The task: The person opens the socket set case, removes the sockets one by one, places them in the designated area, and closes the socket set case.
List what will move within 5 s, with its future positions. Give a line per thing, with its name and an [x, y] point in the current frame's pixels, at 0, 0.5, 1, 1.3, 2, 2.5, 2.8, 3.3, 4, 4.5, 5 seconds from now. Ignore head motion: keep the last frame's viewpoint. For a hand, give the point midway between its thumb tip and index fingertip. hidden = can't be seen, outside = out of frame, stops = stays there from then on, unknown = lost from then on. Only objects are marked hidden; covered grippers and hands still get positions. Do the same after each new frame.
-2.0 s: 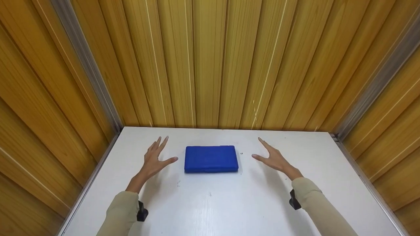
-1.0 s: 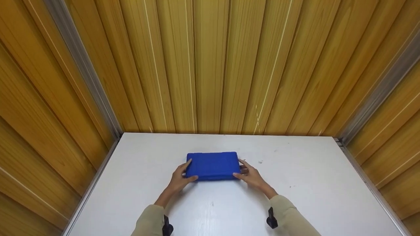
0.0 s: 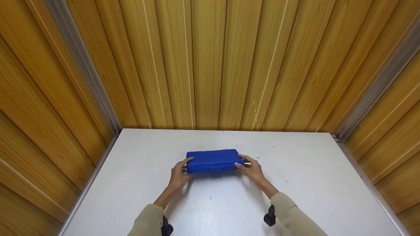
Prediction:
left hand: [196, 169] [197, 169] [198, 167] [199, 167] [198, 171] [199, 172] [203, 170] [202, 173] [198, 177] [193, 179] [192, 174]
right hand: [240, 162] [243, 158] [229, 164] [222, 171] [224, 166] [225, 162] [224, 163] [222, 168] [242, 169] [242, 176] [243, 172]

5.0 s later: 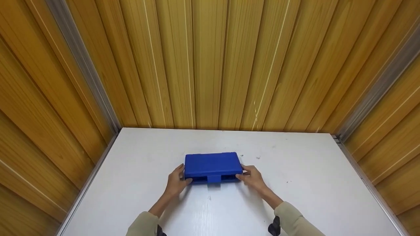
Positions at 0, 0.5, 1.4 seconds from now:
blue plastic socket set case: [213, 168] [215, 174] [216, 177]
left hand: [192, 174] [192, 165] [193, 178]
right hand: [242, 173] [243, 160] [245, 154]

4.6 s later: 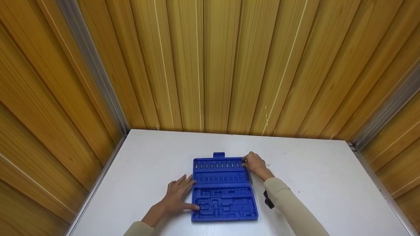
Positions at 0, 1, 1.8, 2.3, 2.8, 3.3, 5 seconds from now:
small metal bit socket: [243, 163] [243, 163] [261, 163] [261, 170] [262, 173] stops
right hand: [247, 165] [247, 166] [263, 164] [264, 174] [263, 176] [263, 174] [241, 165]

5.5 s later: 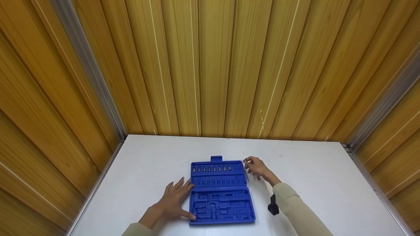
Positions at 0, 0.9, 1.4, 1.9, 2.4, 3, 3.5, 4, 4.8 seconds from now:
small metal bit socket: [246, 163] [264, 168] [266, 174] [264, 177] stops
right hand: [248, 166] [266, 171] [269, 178] [266, 181] [269, 180] [251, 169] [235, 169] stops

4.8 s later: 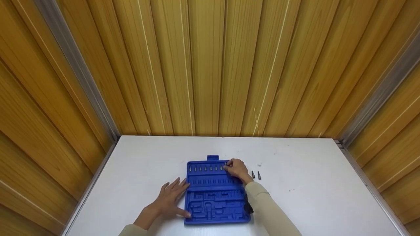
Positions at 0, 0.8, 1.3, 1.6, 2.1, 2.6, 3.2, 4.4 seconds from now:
small metal bit socket: [226, 166] [227, 164] [234, 161] [243, 162] [259, 164] [267, 169] [265, 175] hidden
right hand: [230, 169] [229, 169] [236, 164] [245, 163] [260, 167] [269, 172] [267, 178] [253, 166]

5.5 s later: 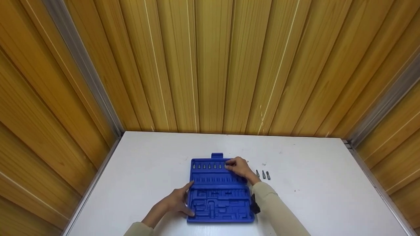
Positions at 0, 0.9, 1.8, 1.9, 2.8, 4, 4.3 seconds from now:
small metal bit socket: [226, 165] [226, 165] [239, 157] [244, 155] [273, 168] [272, 175] [272, 175]
right hand: [229, 167] [229, 168] [242, 157] [246, 157] [274, 170] [274, 173] [264, 166]

